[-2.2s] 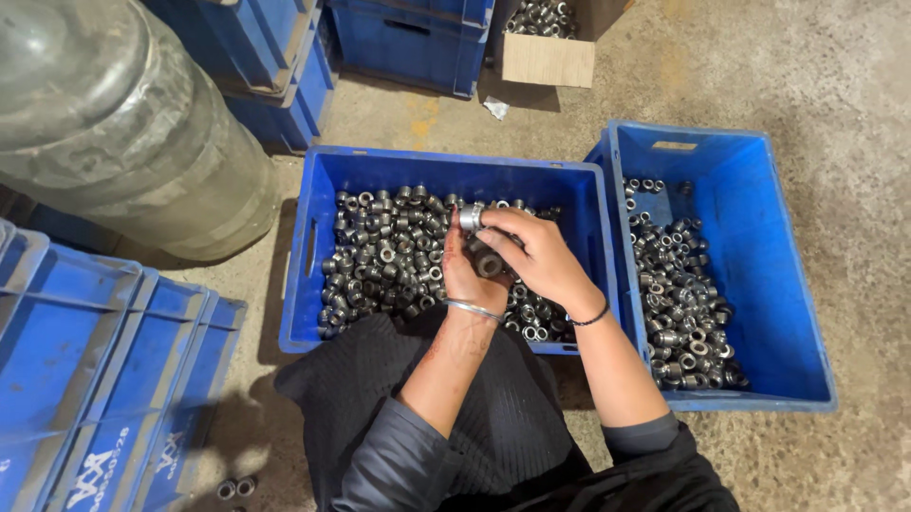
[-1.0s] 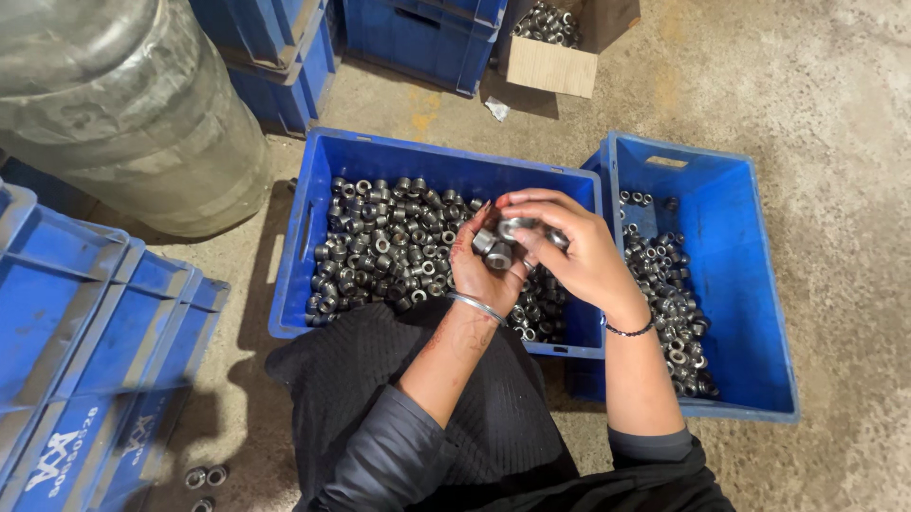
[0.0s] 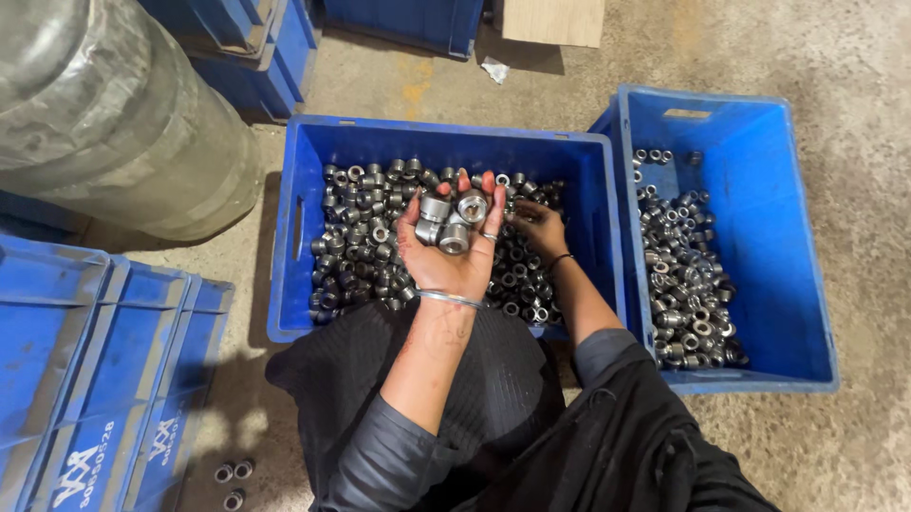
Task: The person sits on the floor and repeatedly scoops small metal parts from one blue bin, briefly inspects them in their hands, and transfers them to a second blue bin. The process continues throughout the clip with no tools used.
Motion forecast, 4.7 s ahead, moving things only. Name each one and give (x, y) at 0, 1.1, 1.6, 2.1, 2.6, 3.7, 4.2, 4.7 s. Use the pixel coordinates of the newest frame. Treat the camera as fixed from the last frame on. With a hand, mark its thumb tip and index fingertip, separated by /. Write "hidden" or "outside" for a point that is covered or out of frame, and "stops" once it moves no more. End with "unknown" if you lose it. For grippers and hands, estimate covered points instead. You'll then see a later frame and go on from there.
handful of steel bushings: (451, 222) (474, 231) (626, 265) hidden hidden hidden hidden hidden
small handful of steel bushings: (518, 218) (531, 217) (688, 286) hidden hidden hidden hidden hidden
single steel bushing: hidden hidden hidden hidden (487, 252) (161, 494) (219, 498) hidden
left hand: (414, 199)/(444, 193) (446, 201)/(475, 200) (626, 237)/(636, 241) (625, 225)/(633, 225) (472, 229)/(481, 231) (189, 465)/(175, 451) (226, 477)/(221, 468) (138, 472)/(126, 450)
right hand: (509, 217)/(517, 203) (540, 194)/(535, 197) (728, 267)/(699, 268) (716, 259)/(704, 255) (523, 236)/(522, 236) (536, 281)/(540, 273) (512, 298)/(519, 287) (481, 278)/(495, 252)

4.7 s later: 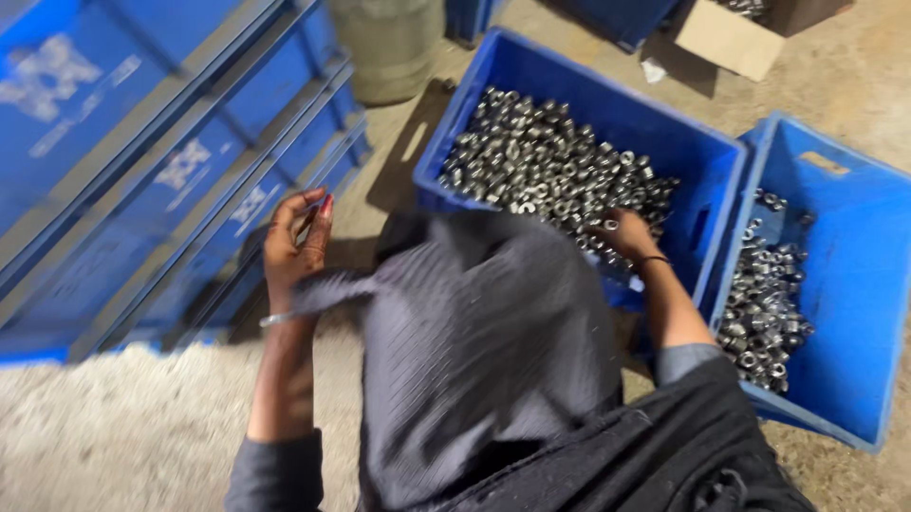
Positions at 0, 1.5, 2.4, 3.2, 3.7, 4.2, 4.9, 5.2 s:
small handful of steel bushings: hidden hidden hidden hidden hidden (546, 176) (672, 119) (698, 97)
left hand: (326, 212)/(320, 195) (481, 157)/(492, 154) (488, 146)/(501, 147) (478, 137)/(489, 138) (473, 140)/(486, 138) (519, 147)/(529, 150) (600, 118)/(623, 115) (605, 108)/(630, 102)
right hand: (587, 231)/(605, 217) (494, 204)/(486, 170) (493, 187)/(494, 158) (490, 196)/(493, 161) (492, 193)/(495, 164) (542, 168)/(543, 160) (648, 152)/(636, 122) (675, 129)/(666, 98)

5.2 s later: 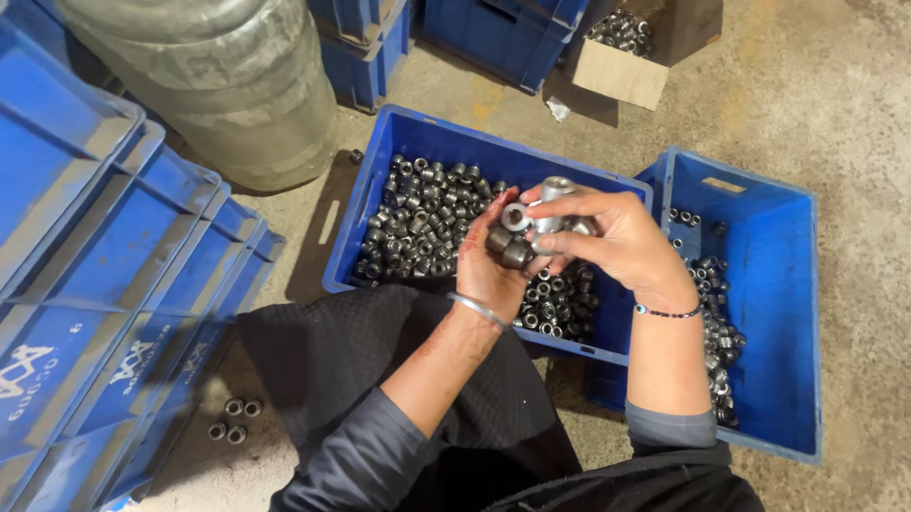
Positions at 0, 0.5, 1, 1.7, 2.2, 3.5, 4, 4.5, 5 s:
handful of steel bushings: (510, 239) (485, 254) (489, 265) (480, 271) (370, 250) (370, 246) (527, 264) (676, 331) hidden
small handful of steel bushings: (559, 209) (542, 211) (553, 227) (524, 266) (493, 238) (445, 213) (632, 301) (700, 371) hidden
left hand: (487, 206)/(511, 194) (461, 225)/(479, 214) (469, 232)/(484, 219) (462, 231)/(492, 232) (329, 225)/(353, 199) (335, 223)/(355, 202) (525, 221)/(541, 236) (690, 303)/(692, 314) (666, 232)/(652, 232)
right hand: (545, 241)/(530, 213) (540, 239)/(522, 232) (587, 198)/(574, 198) (540, 222)/(510, 232) (505, 211)/(499, 205) (449, 216)/(441, 195) (656, 287)/(648, 278) (731, 385)/(731, 365) (748, 344)/(751, 334)

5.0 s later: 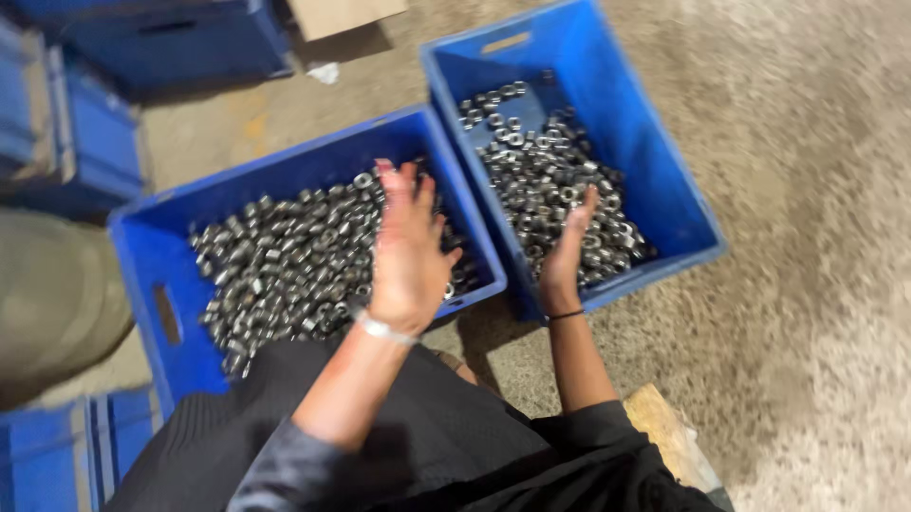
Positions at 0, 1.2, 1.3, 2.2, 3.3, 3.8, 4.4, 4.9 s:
handful of steel bushings: hidden hidden hidden hidden (262, 303) (268, 306) (260, 319) (117, 380)
small handful of steel bushings: hidden hidden hidden hidden (261, 276) (248, 275) (276, 238) (357, 250)
left hand: (378, 197)/(410, 178) (116, 328)/(158, 298) (125, 329)/(162, 301) (210, 305)/(226, 282) (197, 302)/(227, 282) (208, 302)/(240, 279) (203, 310)/(231, 308) (37, 401)/(63, 381)
right hand: (578, 209)/(594, 184) (373, 330)/(314, 300) (374, 330)/(319, 302) (357, 325)/(340, 310) (258, 289)/(238, 267) (231, 278)/(220, 262) (274, 163)/(223, 196) (339, 231)/(338, 230)

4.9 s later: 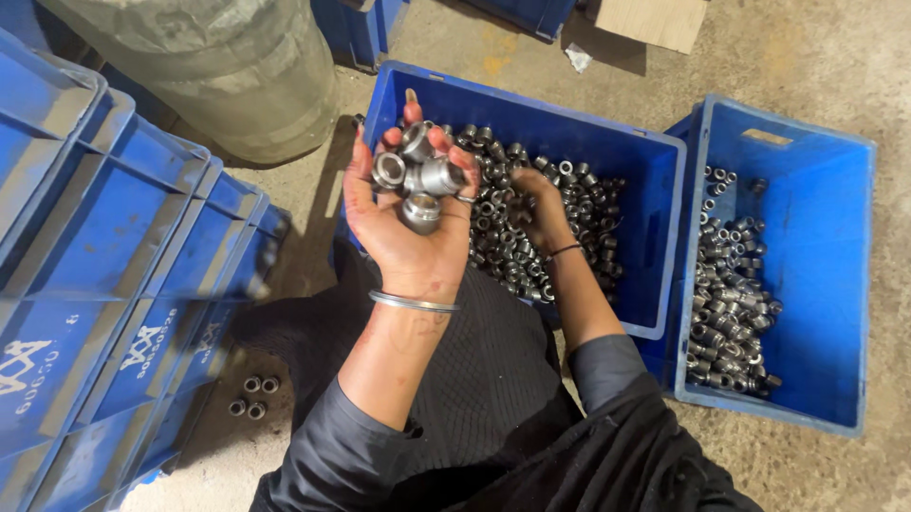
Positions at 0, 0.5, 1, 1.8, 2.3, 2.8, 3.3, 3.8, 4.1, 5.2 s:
handful of steel bushings: (419, 174) (426, 181) (530, 205) hidden hidden hidden hidden hidden hidden hidden
small handful of steel bushings: (521, 203) hidden hidden (741, 305) hidden hidden hidden hidden hidden hidden
small handful of steel bushings: hidden hidden hidden hidden hidden hidden hidden hidden (541, 186) (603, 198)
left hand: (357, 146)/(390, 146) (367, 147)/(403, 144) (508, 154)/(542, 169) (740, 219)/(730, 212) (497, 170)/(510, 166) (522, 178)/(531, 173) (527, 186)/(535, 180) (515, 180)/(520, 176) (497, 170)/(506, 167) (490, 172)/(533, 156)
right hand: (521, 178)/(518, 177) (466, 210)/(487, 208) (527, 190)/(509, 191) (792, 316)/(777, 297) (507, 254)/(503, 203) (476, 239)/(469, 209) (481, 224)/(473, 207) (502, 222)/(498, 209) (542, 221)/(527, 186) (572, 239)/(558, 177)

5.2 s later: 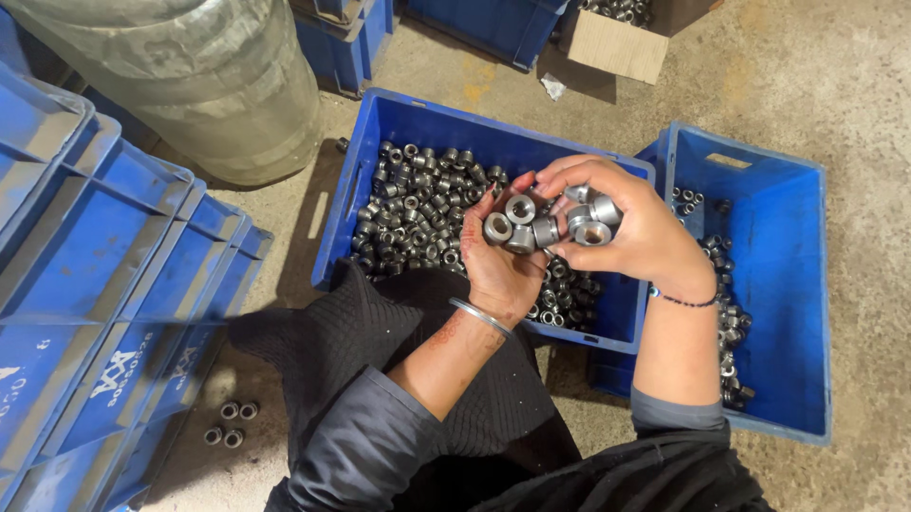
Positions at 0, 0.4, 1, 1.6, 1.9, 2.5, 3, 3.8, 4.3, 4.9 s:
handful of steel bushings: (520, 226) (522, 226) (458, 197) (466, 194) (473, 198) (568, 261) (711, 307) hidden hidden hidden
small handful of steel bushings: (591, 216) (623, 206) (515, 238) (556, 253) (579, 262) (634, 282) (712, 338) hidden hidden hidden
left hand: (482, 194)/(522, 179) (482, 197)/(525, 192) (405, 175)/(446, 164) (419, 173)/(454, 167) (426, 171)/(462, 172) (561, 214)/(572, 238) (716, 261)/(717, 270) (523, 188)/(531, 193) (533, 191)/(541, 198) (533, 190)/(541, 198)
right hand: (563, 255)/(548, 197) (633, 169)/(620, 175) (506, 233)/(507, 228) (474, 231)/(478, 237) (464, 232)/(466, 234) (664, 273)/(635, 262) (740, 340)/(728, 327) (505, 297)/(488, 244) (483, 288)/(475, 264) (478, 294)/(472, 280)

